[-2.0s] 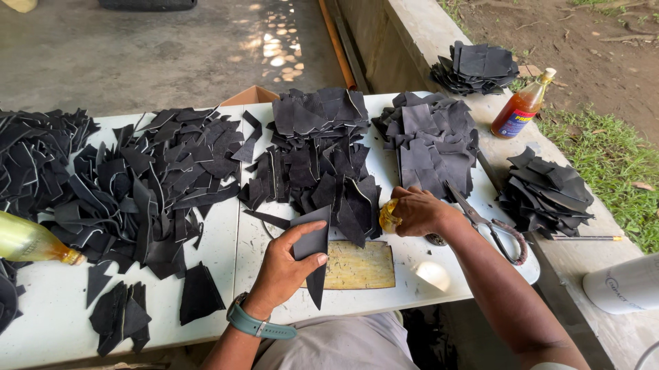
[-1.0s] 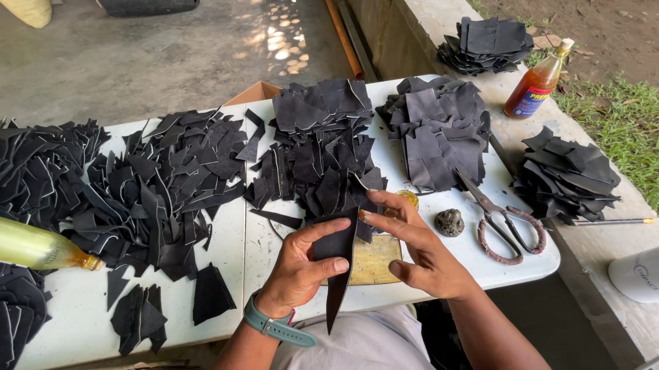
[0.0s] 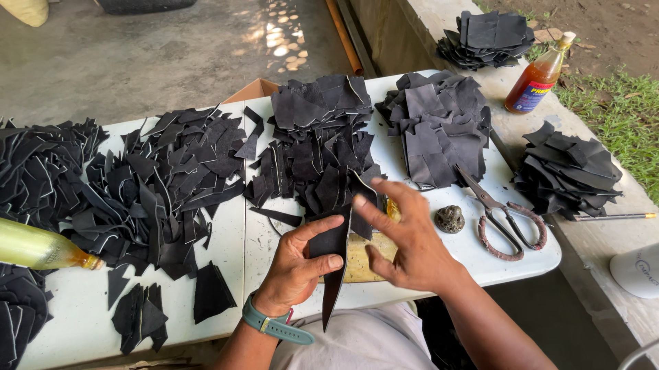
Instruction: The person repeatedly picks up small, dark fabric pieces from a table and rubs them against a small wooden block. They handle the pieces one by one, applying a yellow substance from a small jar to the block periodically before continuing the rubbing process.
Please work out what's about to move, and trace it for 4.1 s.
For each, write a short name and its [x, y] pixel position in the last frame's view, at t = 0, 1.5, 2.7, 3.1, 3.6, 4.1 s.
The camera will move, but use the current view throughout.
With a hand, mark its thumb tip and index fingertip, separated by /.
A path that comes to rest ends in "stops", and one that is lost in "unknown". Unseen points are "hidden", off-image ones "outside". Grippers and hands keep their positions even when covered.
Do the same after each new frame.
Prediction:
dark triangular fabric piece: [332, 250] [316, 229] [305, 224] [313, 219] [292, 207] [302, 213]
left hand: [337, 262]/[340, 222] [331, 249]/[324, 208] [322, 253]/[311, 210] [328, 244]/[319, 204] [313, 233]/[298, 193] [318, 243]/[306, 201]
right hand: [371, 253]/[355, 207] [364, 275]/[346, 241] [407, 211]/[399, 183] [383, 276]/[345, 226] [366, 294]/[338, 249] [348, 283]/[328, 235]

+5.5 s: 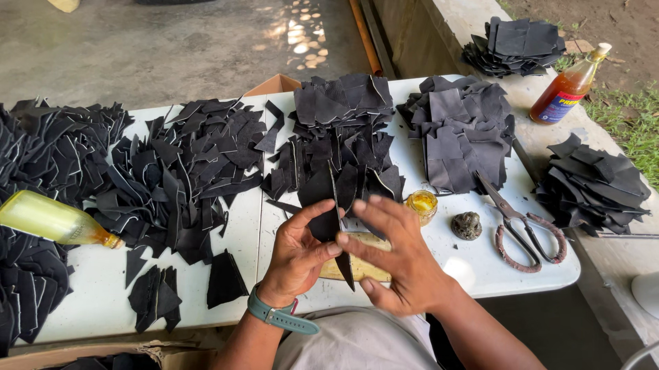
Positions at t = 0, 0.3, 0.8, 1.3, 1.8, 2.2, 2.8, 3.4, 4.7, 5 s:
dark triangular fabric piece: [327, 220] [326, 221] [322, 220] [339, 236] [347, 229] [327, 238] [330, 131] [314, 159] stops
left hand: [337, 248]/[333, 203] [336, 250]/[332, 205] [333, 248]/[329, 203] [346, 268]/[351, 218] [355, 261]/[359, 224] [323, 239]/[317, 236] [316, 138]/[310, 136] [295, 189]/[298, 187] [244, 180]/[252, 158] [224, 168]/[232, 157]
right hand: [366, 283]/[347, 240] [378, 312]/[357, 265] [372, 329]/[354, 292] [370, 260]/[356, 226] [360, 269]/[376, 195] [357, 283]/[375, 205] [397, 261]/[426, 196] [381, 272]/[397, 208] [372, 272]/[377, 215] [374, 278]/[375, 224]

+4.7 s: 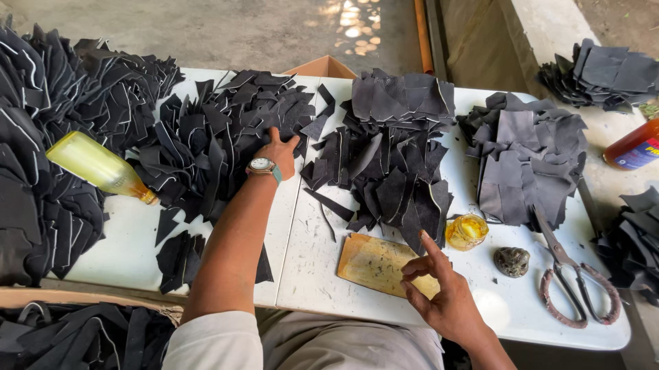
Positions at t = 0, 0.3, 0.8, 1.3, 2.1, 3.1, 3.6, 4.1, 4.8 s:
dark tapered fabric piece: hidden hidden hidden hidden [328, 202] [355, 226] [385, 240] [392, 261] [385, 268]
bunch of dark fabric scraps: [276, 125] [268, 128] [304, 187] [324, 240] [332, 237] stops
left hand: [282, 161]/[294, 140] [266, 146]/[276, 136] [296, 215]/[304, 196] [303, 230]/[302, 216] [316, 195]/[312, 193] [355, 246]/[352, 201] [377, 249]/[391, 244] [380, 292]/[395, 237] [373, 292]/[391, 237]
right hand: [406, 289]/[425, 231] [405, 294]/[419, 239] [403, 306]/[409, 243] [411, 306]/[417, 253] [459, 252]/[453, 232] [551, 239]/[611, 201] [474, 298]/[465, 244] [458, 317]/[438, 250] [419, 310]/[415, 257]

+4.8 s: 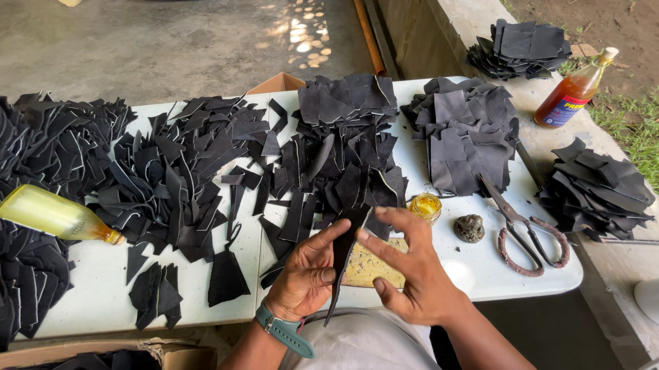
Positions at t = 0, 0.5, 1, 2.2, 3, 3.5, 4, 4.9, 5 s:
dark tapered fabric piece: [344, 252] [342, 251] [344, 250] [324, 233] [328, 230] [330, 232] [346, 230] [344, 226] [345, 225]
left hand: [334, 275]/[347, 224] [333, 272]/[347, 225] [335, 268]/[349, 221] [330, 256]/[332, 224] [327, 258]/[325, 221] [330, 256]/[328, 219] [341, 258]/[343, 213] stops
right hand: [377, 282]/[366, 235] [383, 257]/[378, 211] [374, 283]/[361, 247] [381, 278]/[369, 250] [430, 228]/[426, 219] [437, 228]/[418, 214] [419, 286]/[400, 235] [376, 305]/[357, 291] [377, 280]/[359, 259]

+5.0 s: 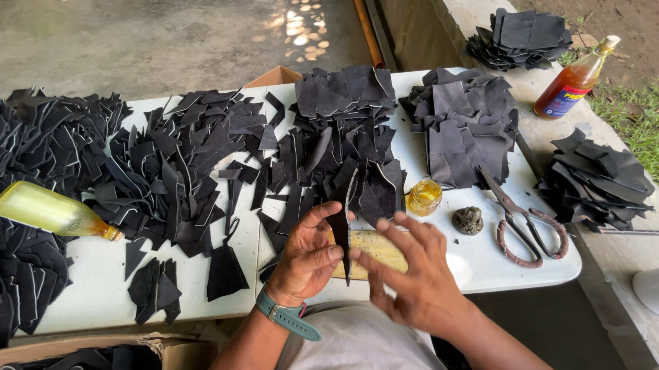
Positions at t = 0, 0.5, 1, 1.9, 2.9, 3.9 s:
dark tapered fabric piece: [342, 221] [338, 223] [340, 235] [342, 254] [345, 239] [303, 196]
left hand: [338, 250]/[339, 205] [333, 248]/[333, 206] [334, 253]/[338, 217] [332, 279]/[348, 223] [354, 269]/[353, 226] [288, 195]/[279, 192]
right hand: [374, 276]/[356, 255] [368, 311]/[349, 290] [369, 268]/[348, 247] [388, 237]/[376, 205] [364, 264]/[378, 213] [375, 270]/[395, 204]

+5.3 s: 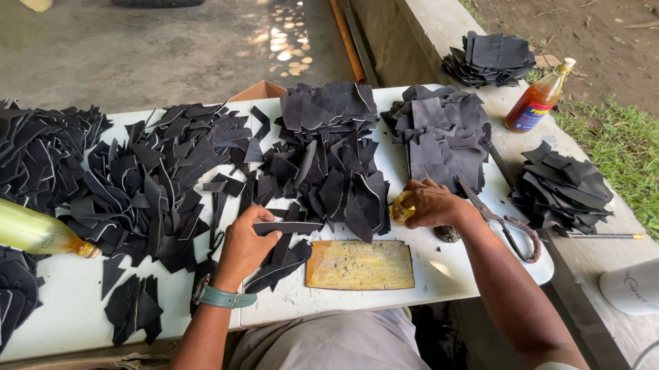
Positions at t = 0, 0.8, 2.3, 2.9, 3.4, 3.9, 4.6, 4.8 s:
narrow dark fabric strip: [286, 227] [302, 234] [323, 270] [318, 256] [327, 253] [325, 246] [325, 230] [321, 231]
left hand: [278, 233]/[274, 222] [300, 226]/[293, 196] [325, 255]/[332, 224] [314, 256]/[315, 227] [324, 258]/[326, 230] [322, 259]/[326, 230] [330, 259]/[321, 211] [326, 259]/[318, 209]
right hand: [412, 229]/[402, 211] [420, 212]/[422, 185] [360, 292]/[339, 253] [430, 222]/[422, 195] [417, 228]/[410, 217] [420, 220]/[407, 185] [367, 292]/[340, 248] [370, 288]/[348, 265]

